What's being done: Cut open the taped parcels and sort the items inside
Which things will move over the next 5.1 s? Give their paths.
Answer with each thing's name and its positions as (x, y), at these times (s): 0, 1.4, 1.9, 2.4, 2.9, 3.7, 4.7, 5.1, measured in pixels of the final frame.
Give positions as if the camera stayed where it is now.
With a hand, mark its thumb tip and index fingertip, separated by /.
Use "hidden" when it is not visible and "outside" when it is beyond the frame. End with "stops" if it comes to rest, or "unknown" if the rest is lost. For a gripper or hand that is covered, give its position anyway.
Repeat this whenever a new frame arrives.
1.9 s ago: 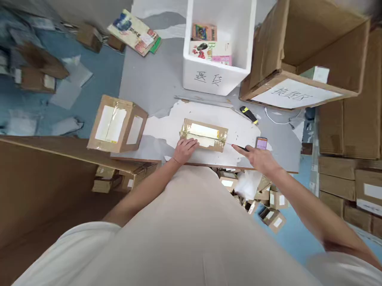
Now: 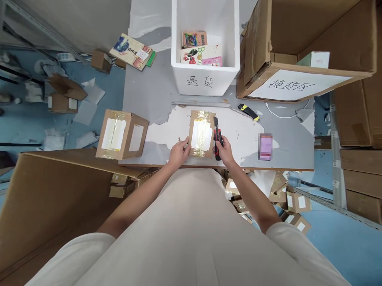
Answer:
red and black utility knife: (218, 140) (232, 140) (233, 139) (233, 141) (237, 136) (240, 153) (243, 151) (245, 146)
left hand: (190, 148)/(189, 138) (200, 150)/(191, 127) (200, 151)/(191, 127) (200, 151)/(191, 127) (201, 151)/(191, 126) (202, 151)/(192, 126) (202, 150)/(192, 126) (200, 147)/(192, 129)
right hand: (217, 141)/(218, 137) (230, 150)/(231, 139) (230, 151)/(230, 141) (232, 152)/(231, 142) (235, 148)/(229, 137) (240, 159)/(233, 148) (232, 153)/(227, 142) (241, 151)/(244, 139)

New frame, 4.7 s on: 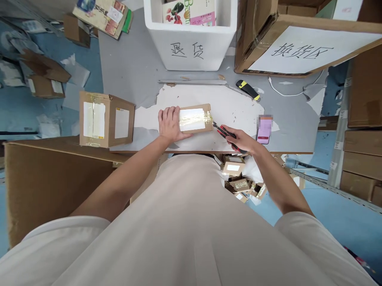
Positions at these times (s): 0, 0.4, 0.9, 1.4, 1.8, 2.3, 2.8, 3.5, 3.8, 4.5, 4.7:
small taped cardboard box: (190, 120) (189, 121) (184, 121) (179, 123) (179, 123) (175, 119) (176, 124) (177, 122) (177, 121) (175, 118) (175, 117)
red and black utility knife: (229, 137) (236, 129) (223, 130) (203, 132) stops
white foam sleeve: hidden hidden hidden hidden (146, 136) (146, 136) (146, 136) (146, 136) (146, 136) (162, 131) (165, 130)
left hand: (192, 135)/(179, 108) (190, 132)/(180, 111) (183, 141)/(188, 134) (181, 137)/(188, 132) (182, 137)/(188, 133) (171, 141)/(166, 107) (161, 133)/(166, 110) (168, 133)/(167, 112) (171, 141)/(161, 105) stops
right hand: (224, 138)/(219, 125) (235, 135)/(240, 122) (208, 124)/(211, 107) (192, 120)/(188, 104) (189, 97)/(198, 96) (198, 129)/(193, 115) (210, 138)/(199, 136) (212, 127)/(211, 115) (212, 130)/(213, 115) unknown

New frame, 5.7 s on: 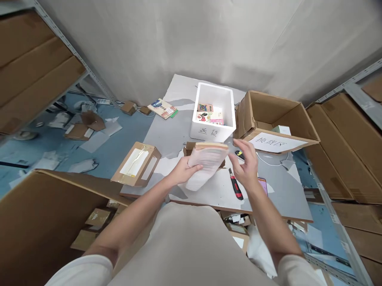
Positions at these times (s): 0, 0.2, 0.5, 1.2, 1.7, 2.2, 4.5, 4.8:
white foam sleeve: (204, 166) (202, 176) (193, 176) (175, 166) (175, 166) (175, 166) (169, 169) (171, 160)
pink book with colorful cover: (211, 147) (208, 152) (215, 156) (218, 163) (217, 163) (215, 159) (215, 118) (205, 116)
left hand: (205, 167)/(205, 164) (206, 173)/(204, 172) (196, 173)/(197, 169) (208, 171)/(209, 171) (204, 173)/(205, 178) (207, 169)/(214, 171) (183, 182)/(173, 172) (169, 171)/(171, 170)
right hand: (228, 156)/(230, 145) (211, 153)/(205, 150) (223, 145)/(220, 146) (227, 143)/(221, 141) (236, 147)/(229, 146) (229, 154)/(226, 150) (227, 118)/(226, 118) (234, 165)/(234, 162)

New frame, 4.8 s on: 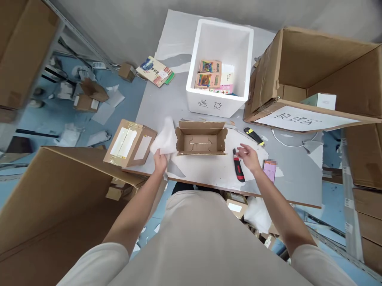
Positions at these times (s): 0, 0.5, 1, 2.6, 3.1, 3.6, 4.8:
small taped cardboard box: (201, 139) (204, 150) (215, 180) hidden hidden hidden hidden
small taped cardboard box: (130, 144) (130, 144) (130, 144) (130, 144) (129, 143) (177, 153) (204, 160)
left hand: (163, 151)/(166, 149) (179, 143)/(185, 145) (198, 210)/(205, 187) (161, 168)/(152, 159) (124, 162)/(116, 159) (159, 159)/(154, 145) (188, 163)/(187, 156)

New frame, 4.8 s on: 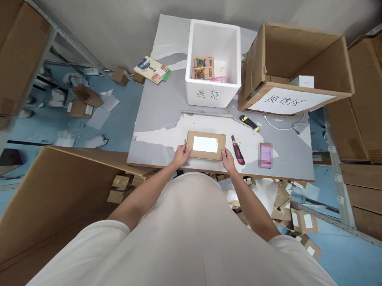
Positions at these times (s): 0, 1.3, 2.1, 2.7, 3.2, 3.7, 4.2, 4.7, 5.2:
small taped cardboard box: (206, 146) (206, 148) (204, 154) (204, 153) (207, 151) (206, 146) (204, 143) stops
red and black utility knife: (238, 151) (238, 151) (238, 151) (238, 151) (238, 151) (236, 146) (223, 137) (210, 143) (210, 143)
left hand: (191, 149)/(189, 143) (189, 153)/(187, 147) (186, 150)/(187, 150) (184, 162)/(185, 152) (188, 151)/(187, 148) (195, 150)/(193, 143) (199, 154)/(202, 152) stops
right hand: (223, 150)/(221, 147) (227, 155)/(225, 149) (223, 153)/(222, 152) (220, 167)/(221, 158) (225, 152)/(223, 153) (232, 148)/(236, 146) (226, 144)/(221, 130) (215, 146)/(199, 143) (213, 146)/(198, 143)

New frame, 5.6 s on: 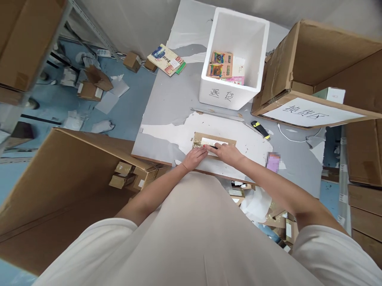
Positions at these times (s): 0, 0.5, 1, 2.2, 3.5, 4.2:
red and black utility knife: (217, 147) (249, 156) (250, 161) (243, 177) (223, 171) (238, 144)
left hand: (204, 156)/(209, 155) (204, 155)/(208, 154) (208, 160)/(209, 150) (209, 157)/(209, 134) (214, 134)/(215, 118) (194, 145)/(187, 133)
right hand: (219, 152)/(204, 146) (257, 162)/(236, 153) (251, 167)/(252, 155) (239, 177)/(239, 165) (223, 169)/(222, 167) (238, 143)/(236, 142)

